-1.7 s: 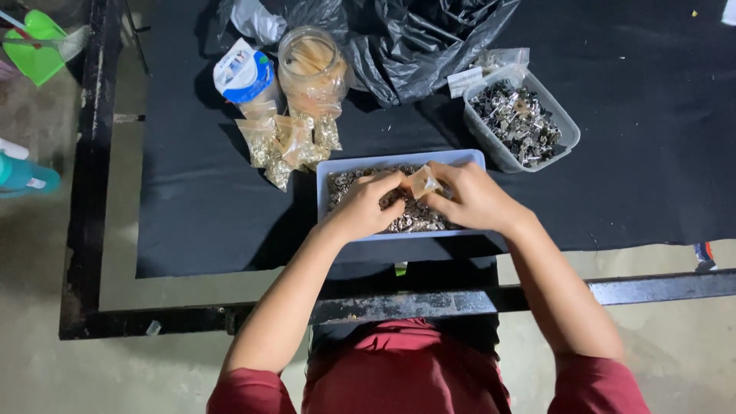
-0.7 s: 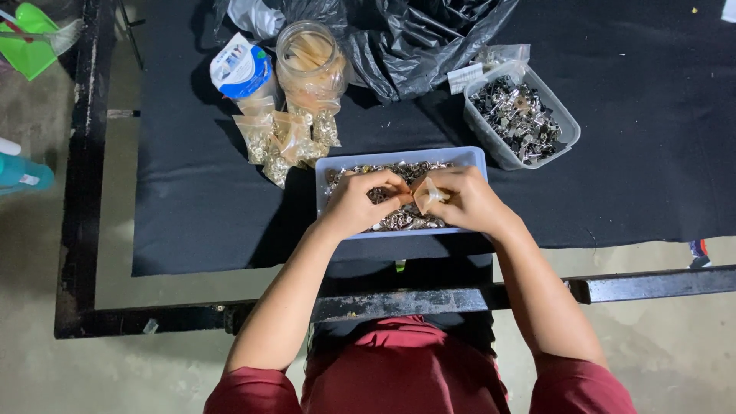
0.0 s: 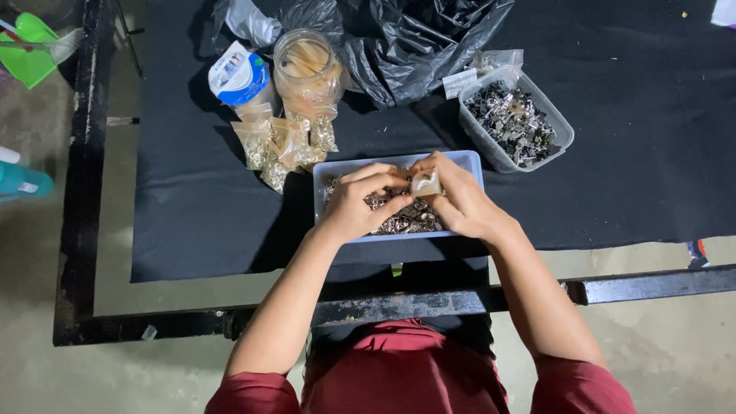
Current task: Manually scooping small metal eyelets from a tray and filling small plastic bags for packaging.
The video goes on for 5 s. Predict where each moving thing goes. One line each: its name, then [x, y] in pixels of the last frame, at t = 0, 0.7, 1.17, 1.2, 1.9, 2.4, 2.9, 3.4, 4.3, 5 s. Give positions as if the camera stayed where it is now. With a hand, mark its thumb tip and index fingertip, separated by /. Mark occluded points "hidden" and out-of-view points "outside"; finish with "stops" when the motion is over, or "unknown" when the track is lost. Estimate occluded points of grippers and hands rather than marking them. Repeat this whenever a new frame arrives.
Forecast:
small clear plastic bag: [425, 183] [422, 186] [405, 182] [403, 181] [371, 167] [377, 171] [381, 175] stops
left hand: [414, 200]/[409, 189] [415, 198]/[406, 190] [397, 183]/[399, 180] [397, 183]/[399, 180] [372, 172]/[383, 158] [388, 181]/[385, 155] [394, 183]/[392, 162] stops
right hand: [427, 190]/[413, 174] [413, 204]/[421, 186] [408, 201]/[412, 179] [407, 199]/[413, 180] [391, 222]/[388, 185] [399, 221]/[394, 198] [423, 185]/[416, 181] [421, 193]/[412, 181] [410, 203]/[419, 180] [409, 196]/[406, 196]

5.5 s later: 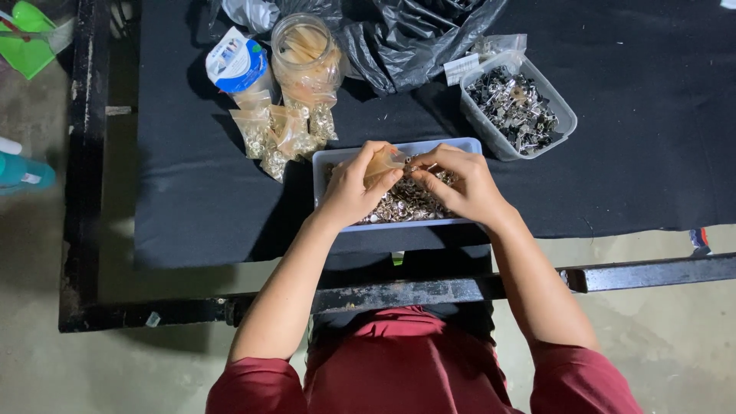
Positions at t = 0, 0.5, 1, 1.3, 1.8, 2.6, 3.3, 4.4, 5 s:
small clear plastic bag: [383, 163] [383, 162] [379, 161] [379, 160] [382, 163] [385, 162] [367, 152] [348, 143] [314, 136]
left hand: [398, 171]/[393, 152] [398, 171]/[391, 152] [395, 164]/[388, 147] [397, 163]/[390, 148] [397, 168]/[390, 152] [397, 171]/[391, 153] [380, 151]/[375, 136] [359, 138]/[358, 131] [315, 131]/[322, 125]
right hand: [413, 173]/[409, 168] [424, 173]/[418, 177] [402, 204]/[399, 189] [399, 215]/[399, 193] [402, 202]/[404, 192] [410, 181]/[416, 164] [414, 178]/[413, 167] [396, 173]/[392, 172] [404, 183]/[392, 176]

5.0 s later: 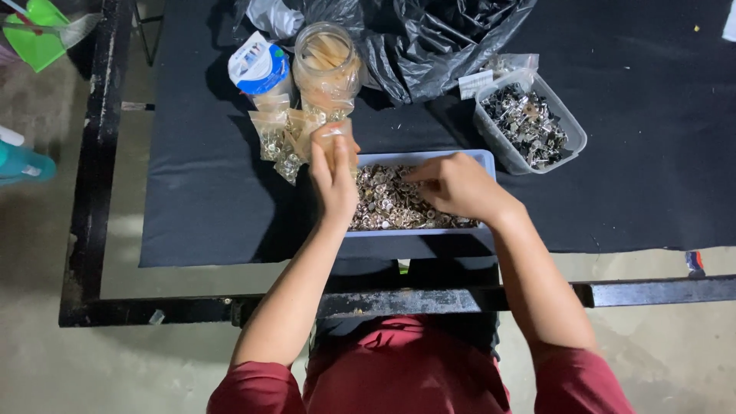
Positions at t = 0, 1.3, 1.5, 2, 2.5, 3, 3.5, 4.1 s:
small clear plastic bag: [335, 140] [321, 139] [328, 139] [359, 148] stops
left hand: [336, 135]/[343, 129] [319, 130]/[321, 127] [327, 131]/[333, 131] [363, 140]/[370, 135] [355, 140]/[366, 133] stops
right hand: [419, 191]/[406, 183] [354, 196]/[358, 187] [365, 201]/[363, 191] [439, 186]/[426, 172] [448, 186]/[437, 176] [445, 181]/[436, 170] [394, 207]/[384, 205] [418, 175]/[412, 169]

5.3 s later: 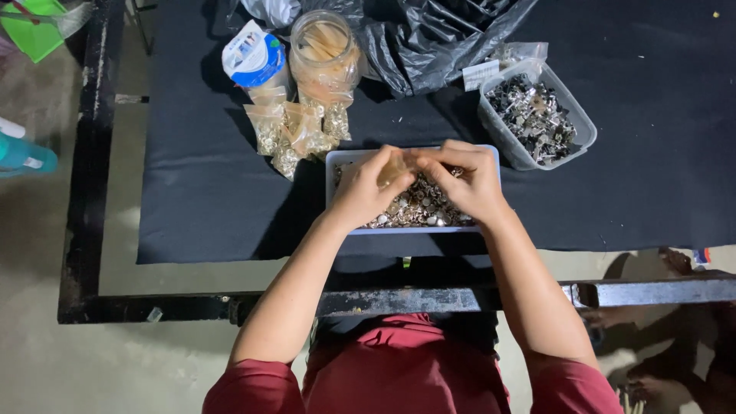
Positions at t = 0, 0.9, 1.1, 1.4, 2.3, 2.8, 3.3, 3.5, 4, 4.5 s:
small clear plastic bag: [393, 169] [332, 138] [332, 136] [330, 135] [325, 136] [317, 136] [315, 136] [314, 135] [312, 125] [305, 134]
left hand: [408, 176]/[406, 162] [341, 125]/[346, 124] [340, 125]/[346, 125] [340, 126]/[347, 125] [332, 124]/[342, 129] [319, 121]/[327, 121] [316, 122]/[326, 127] [315, 122]/[325, 125] [299, 113]/[315, 105] [322, 127]/[344, 108]
right hand: [416, 160]/[413, 159] [392, 191]/[392, 180] [387, 198]/[384, 183] [361, 227]/[364, 210] [373, 198]/[370, 189] [355, 208]/[350, 194] [367, 200]/[361, 189] [358, 208]/[353, 195] [365, 193]/[350, 180] [361, 201]/[353, 178]

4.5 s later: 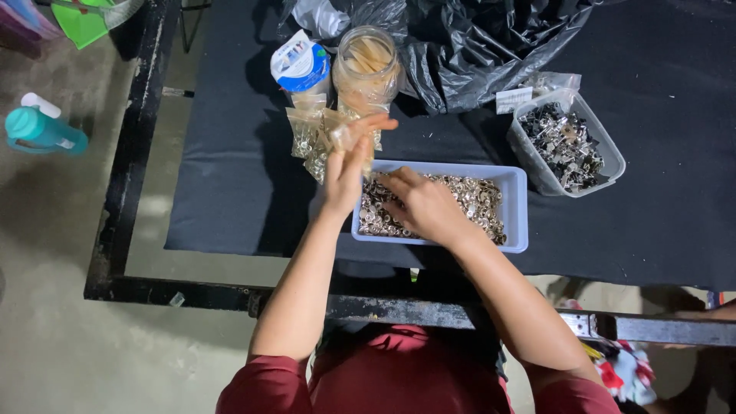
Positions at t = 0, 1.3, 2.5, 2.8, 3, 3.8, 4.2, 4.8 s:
small clear plastic bag: [347, 139] [369, 145] [446, 162] [528, 165] [566, 181] [534, 183] [539, 184] [531, 181]
left hand: [365, 134]/[386, 119] [388, 137]/[397, 156] [468, 175]/[476, 156] [512, 185]/[513, 134] [502, 220]/[498, 205] [427, 224]/[436, 216] [468, 228]/[470, 227] [448, 197]/[467, 190]
right hand: [387, 209]/[381, 186] [369, 224]/[366, 218] [455, 211]/[464, 157] [508, 176]/[509, 172] [541, 183]/[542, 172] [516, 184]/[514, 193] [514, 187]/[515, 195] [509, 185]/[510, 194]

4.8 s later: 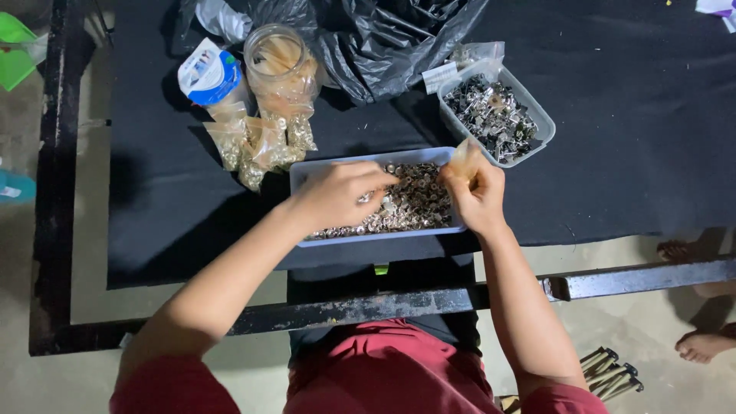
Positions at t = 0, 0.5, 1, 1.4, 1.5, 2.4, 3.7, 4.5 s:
small clear plastic bag: [465, 161] [460, 171] [459, 175] [460, 177] [461, 175] [474, 173] [471, 176] [459, 177]
left hand: [383, 191]/[400, 182] [386, 221]/[390, 207] [414, 184]/[418, 176] [352, 214]/[361, 212] [352, 214]/[357, 216] [409, 202]/[420, 200] [399, 193]/[398, 190] [412, 199]/[418, 198]
right hand: [444, 169]/[447, 177] [439, 178]/[451, 186] [440, 180]/[455, 189] [443, 181]/[456, 188] [444, 181]/[457, 188] [459, 175]/[469, 165] [449, 173]/[456, 166] [442, 180]/[446, 169]

